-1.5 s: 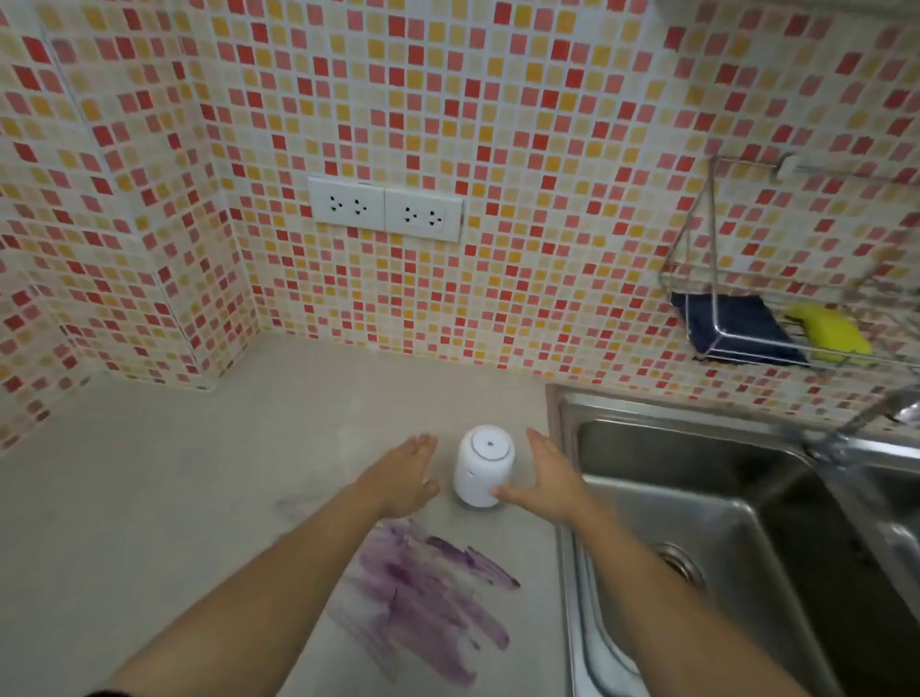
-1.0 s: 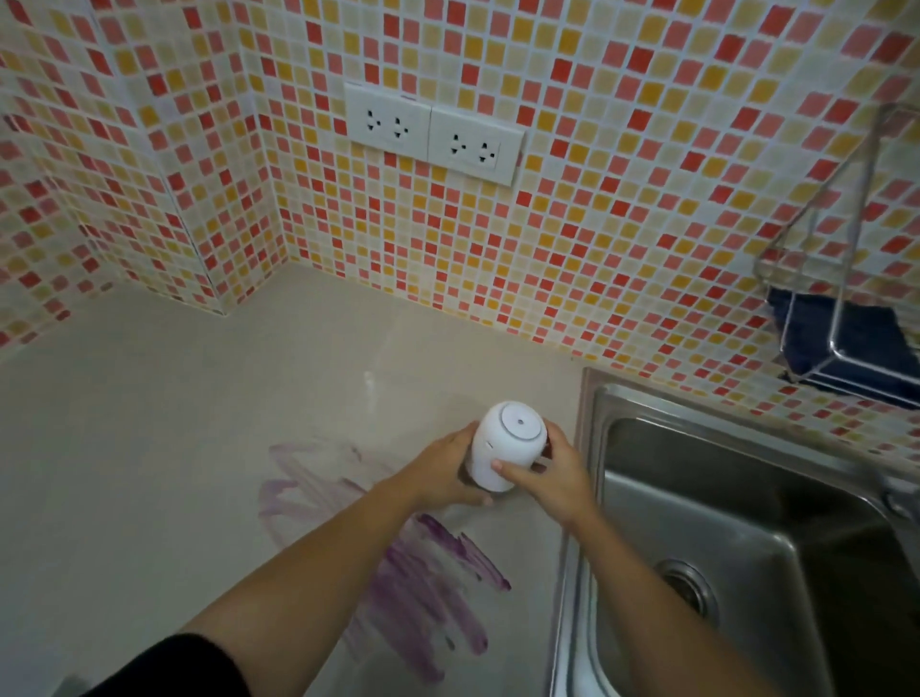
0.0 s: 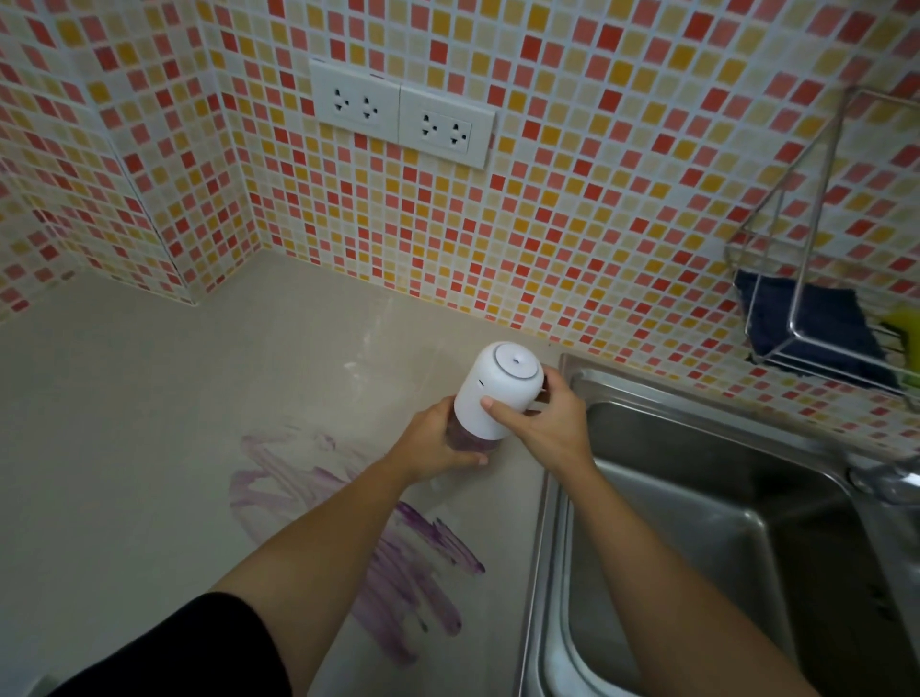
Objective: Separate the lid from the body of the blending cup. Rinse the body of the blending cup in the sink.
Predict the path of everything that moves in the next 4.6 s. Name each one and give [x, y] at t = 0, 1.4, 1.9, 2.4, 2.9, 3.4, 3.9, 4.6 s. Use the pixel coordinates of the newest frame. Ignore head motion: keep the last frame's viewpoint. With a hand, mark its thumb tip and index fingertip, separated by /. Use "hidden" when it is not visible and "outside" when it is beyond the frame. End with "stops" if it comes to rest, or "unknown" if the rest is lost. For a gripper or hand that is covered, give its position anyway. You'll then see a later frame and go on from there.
white blending cup lid: [499, 389] [490, 423] [481, 438] stops
clear blending cup body: [467, 433] [395, 376] [467, 338] [785, 479] [779, 537] [775, 528] [791, 506] [870, 514]
left hand: [491, 460]/[472, 400] [413, 418]/[386, 368] [481, 395]/[461, 320] [799, 544]/[773, 442] [784, 573]/[765, 510] [732, 535]/[768, 501] [791, 544]/[774, 479] [900, 567]/[860, 497]
right hand: [486, 399]/[524, 361] [456, 461]/[503, 410] [493, 504]/[566, 433] [761, 573]/[823, 520] [892, 624]/[914, 592] [902, 632]/[919, 591] outside [870, 543]/[872, 497]

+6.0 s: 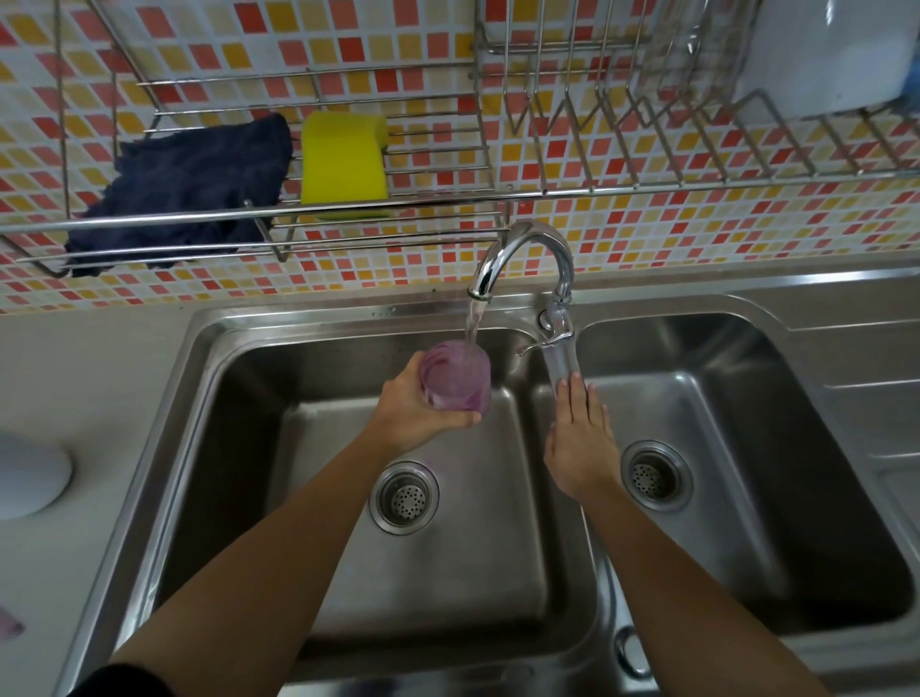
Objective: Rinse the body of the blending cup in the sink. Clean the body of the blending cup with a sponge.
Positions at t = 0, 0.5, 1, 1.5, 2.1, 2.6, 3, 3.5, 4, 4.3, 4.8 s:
clear blending cup body: [454, 378] [448, 378] [444, 385] [439, 410] [413, 410] [398, 396] [333, 391] [233, 438] [289, 425] [341, 424] [399, 451]
yellow sponge: [344, 164] [344, 164] [344, 164] [344, 164] [344, 164] [344, 164] [344, 164] [339, 128] [391, 435] [407, 456] [450, 456]
left hand: [479, 422]/[451, 360] [470, 422]/[442, 359] [466, 428]/[440, 364] [447, 452]/[426, 387] [378, 441]/[400, 380] [385, 432]/[383, 362] [360, 453]/[328, 355] [270, 513]/[217, 377] [304, 490]/[263, 367] [369, 483]/[316, 374] [398, 522]/[384, 362]
right hand: [556, 425]/[568, 377] [569, 385]/[577, 351] [549, 333]/[547, 325] [547, 401]/[573, 367] [552, 422]/[572, 375] [559, 417]/[572, 377] [443, 174]/[451, 124] [305, 170]/[339, 126] [413, 508]/[334, 403] [456, 514]/[380, 446] [457, 453]/[468, 449]

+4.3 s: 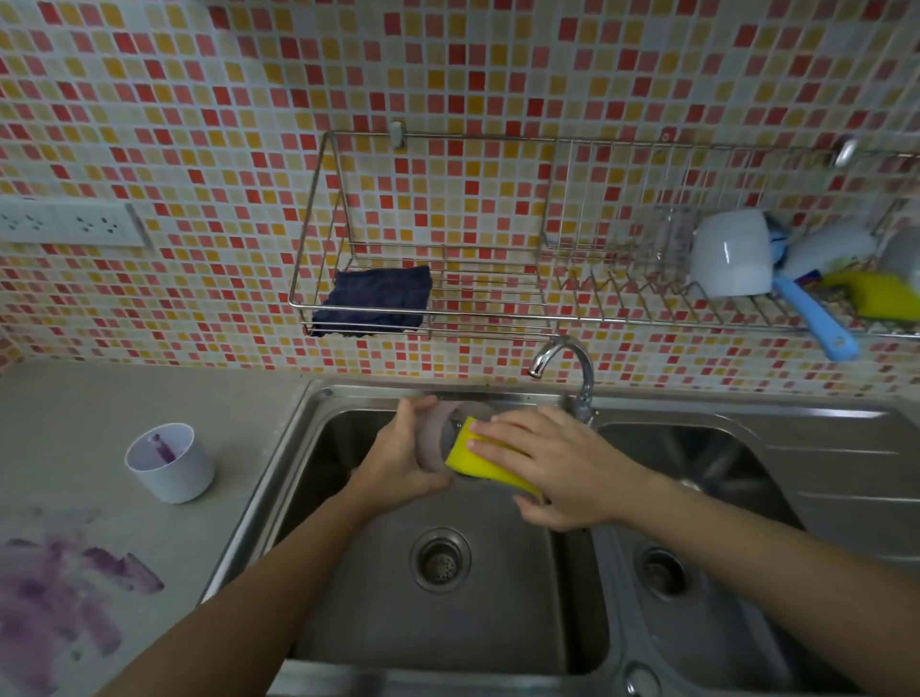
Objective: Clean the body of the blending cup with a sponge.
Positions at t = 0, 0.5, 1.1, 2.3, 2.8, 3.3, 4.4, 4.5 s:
clear blending cup body: [447, 435] [482, 455] [486, 434] [500, 459] [489, 433] [502, 438] [487, 444] [484, 444]
yellow sponge: [489, 456] [514, 459] [512, 463] [528, 458] [524, 453] [524, 449] [508, 468] [503, 478]
left hand: [458, 478]/[438, 403] [476, 503]/[481, 399] [489, 471]/[474, 391] [496, 507]/[493, 397] [496, 476]/[476, 396] [501, 494]/[488, 400] [505, 483]/[487, 404] [500, 483]/[479, 406]
right hand: [518, 490]/[478, 442] [525, 445]/[526, 455] [520, 502]/[503, 462] [550, 453]/[549, 465] [561, 471]/[521, 458] [545, 448]/[544, 458] [535, 481]/[518, 476] [531, 507]/[508, 480]

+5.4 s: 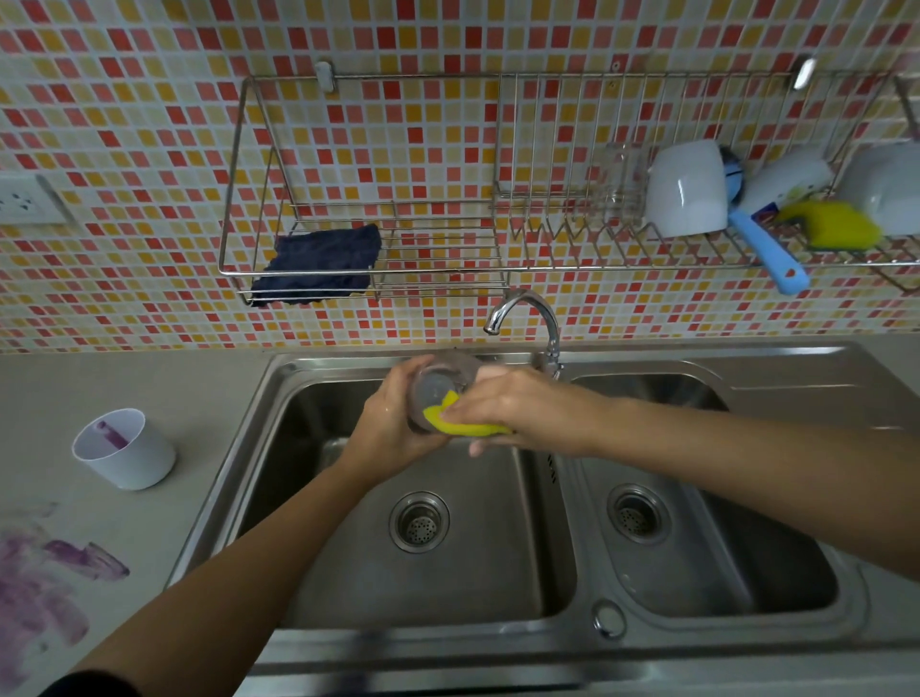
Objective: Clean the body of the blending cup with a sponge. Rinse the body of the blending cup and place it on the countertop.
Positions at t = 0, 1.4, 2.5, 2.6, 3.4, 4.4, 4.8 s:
clear blending cup body: [440, 394] [404, 393] [470, 391] [467, 388] [481, 396] [479, 402] [475, 401]
yellow sponge: [460, 418] [414, 249] [422, 251] stops
left hand: [455, 436]/[428, 362] [423, 438]/[384, 371] [489, 423]/[461, 388] [494, 415]/[459, 385] [498, 426]/[476, 388] [493, 436]/[475, 394] [488, 434]/[473, 392]
right hand: [470, 443]/[452, 422] [411, 193]/[437, 170] [537, 424]/[526, 377] [537, 426]/[526, 378] [541, 428]/[526, 378] [545, 427]/[526, 380] [544, 406]/[521, 377]

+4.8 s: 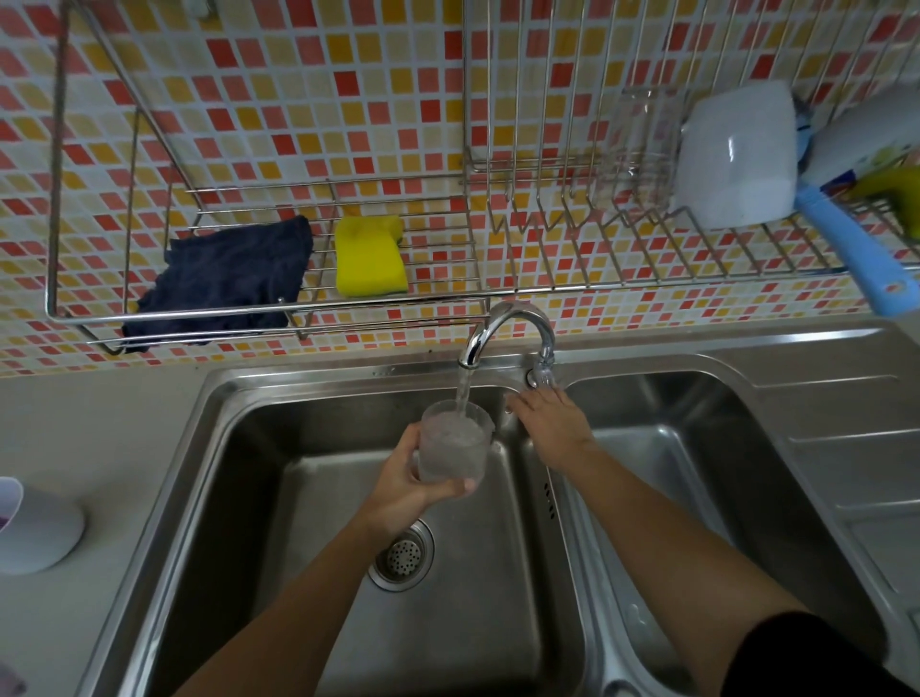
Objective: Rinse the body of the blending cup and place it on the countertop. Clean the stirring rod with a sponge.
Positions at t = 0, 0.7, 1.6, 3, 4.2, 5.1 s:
white blending cup lid: [34, 527] [34, 527] [34, 527] [34, 527] outside outside
clear blending cup body: [453, 444] [450, 457] [401, 466] outside outside outside
purple-stained stirring rod: outside outside outside outside outside [136, 457]
left hand: [471, 490]/[450, 428] [474, 511]/[449, 444] [371, 520]/[418, 456] outside outside [63, 458]/[83, 463]
right hand: [539, 426]/[509, 389] [545, 433]/[558, 410] [546, 485]/[561, 439] [113, 561]/[152, 505] outside/[15, 476] [294, 231]/[349, 173]

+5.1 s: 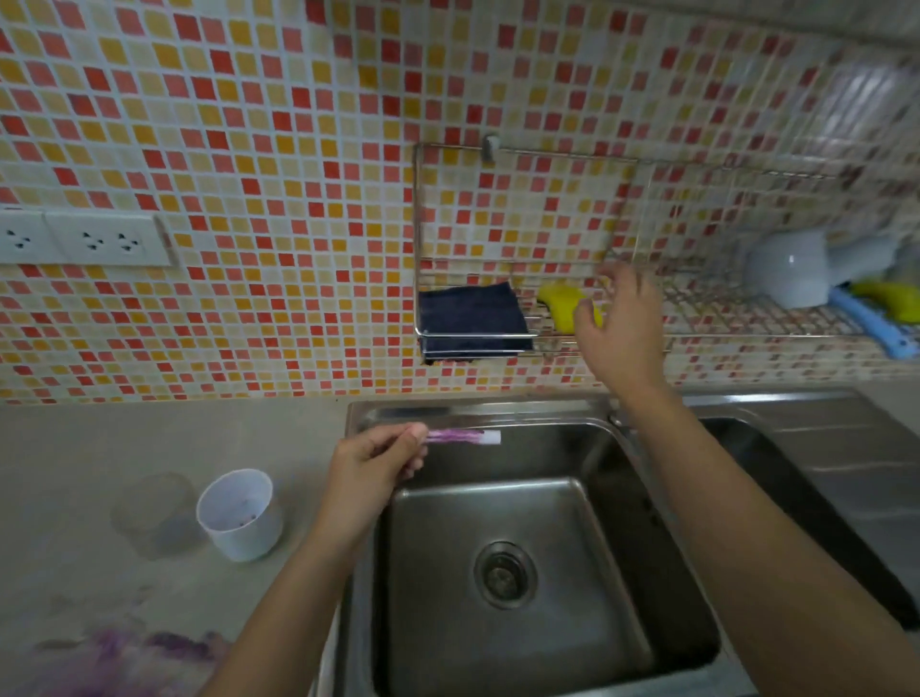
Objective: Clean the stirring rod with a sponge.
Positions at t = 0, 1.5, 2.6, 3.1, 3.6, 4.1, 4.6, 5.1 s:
purple-stained stirring rod: [460, 435] [530, 519] [548, 534] [559, 543] [558, 548] [553, 544] [537, 544] [530, 546]
yellow sponge: [566, 306] [556, 493] [577, 526] [581, 530] [576, 534] [574, 529] [589, 544] [615, 534]
left hand: [414, 433]/[425, 437] [518, 518]/[539, 525] [548, 536]/[546, 527] [556, 550]/[549, 540] [546, 564]/[549, 546] [544, 558]/[541, 546] [517, 536]/[521, 532] [533, 521]/[528, 522]
right hand: [571, 301]/[595, 272] [571, 529]/[563, 469] [595, 557]/[582, 496] [588, 554]/[587, 499] [588, 557]/[586, 501] [581, 558]/[583, 500] [601, 578]/[597, 514] [621, 567]/[623, 504]

